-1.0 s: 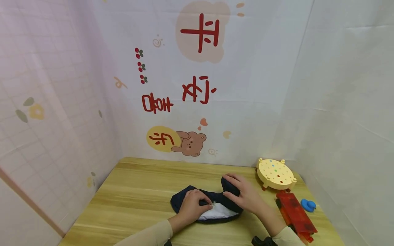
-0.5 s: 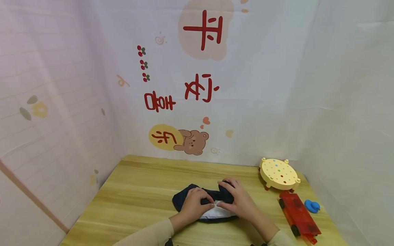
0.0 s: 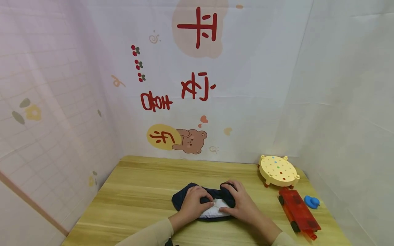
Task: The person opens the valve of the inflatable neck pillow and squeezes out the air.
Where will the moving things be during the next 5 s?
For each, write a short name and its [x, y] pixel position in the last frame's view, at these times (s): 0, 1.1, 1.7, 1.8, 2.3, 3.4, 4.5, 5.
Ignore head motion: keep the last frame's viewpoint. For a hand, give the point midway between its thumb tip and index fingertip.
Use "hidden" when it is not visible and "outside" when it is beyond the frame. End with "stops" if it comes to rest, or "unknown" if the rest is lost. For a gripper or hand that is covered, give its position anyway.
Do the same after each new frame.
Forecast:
right hand: [220, 200] [218, 206] [217, 206] stops

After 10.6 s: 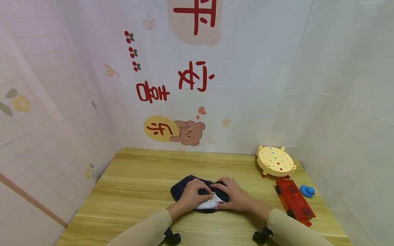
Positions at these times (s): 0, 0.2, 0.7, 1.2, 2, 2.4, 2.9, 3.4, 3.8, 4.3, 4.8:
left hand: [213, 197] [213, 197] [213, 197] [213, 197] [207, 186] [205, 188] [207, 193] stops

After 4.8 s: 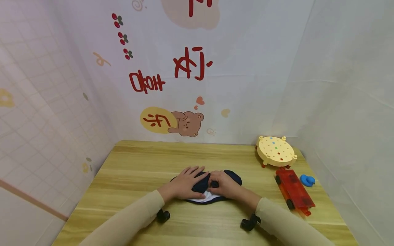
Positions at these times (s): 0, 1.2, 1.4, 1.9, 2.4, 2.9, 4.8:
navy inflatable neck pillow: [204, 185] [205, 175] [205, 171] [206, 176] [204, 172] [207, 174] [196, 190]
left hand: [207, 186] [178, 162] [177, 157] [193, 173] [194, 176] [198, 178] unknown
right hand: [208, 191] [235, 152] [237, 151] [229, 167] [224, 164] [227, 169] [214, 199]

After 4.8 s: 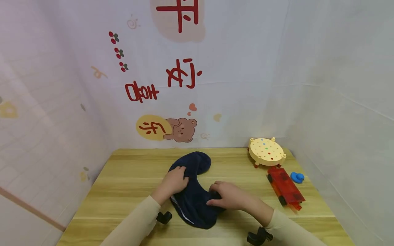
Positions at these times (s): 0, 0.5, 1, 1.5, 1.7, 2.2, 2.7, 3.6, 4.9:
navy inflatable neck pillow: [191, 191] [183, 184] [187, 174] [194, 170] [193, 170] [196, 167] [199, 167] stops
right hand: [209, 198] [203, 169] [220, 178] [217, 195] [208, 184] [208, 183] [208, 178] [210, 173] [209, 173]

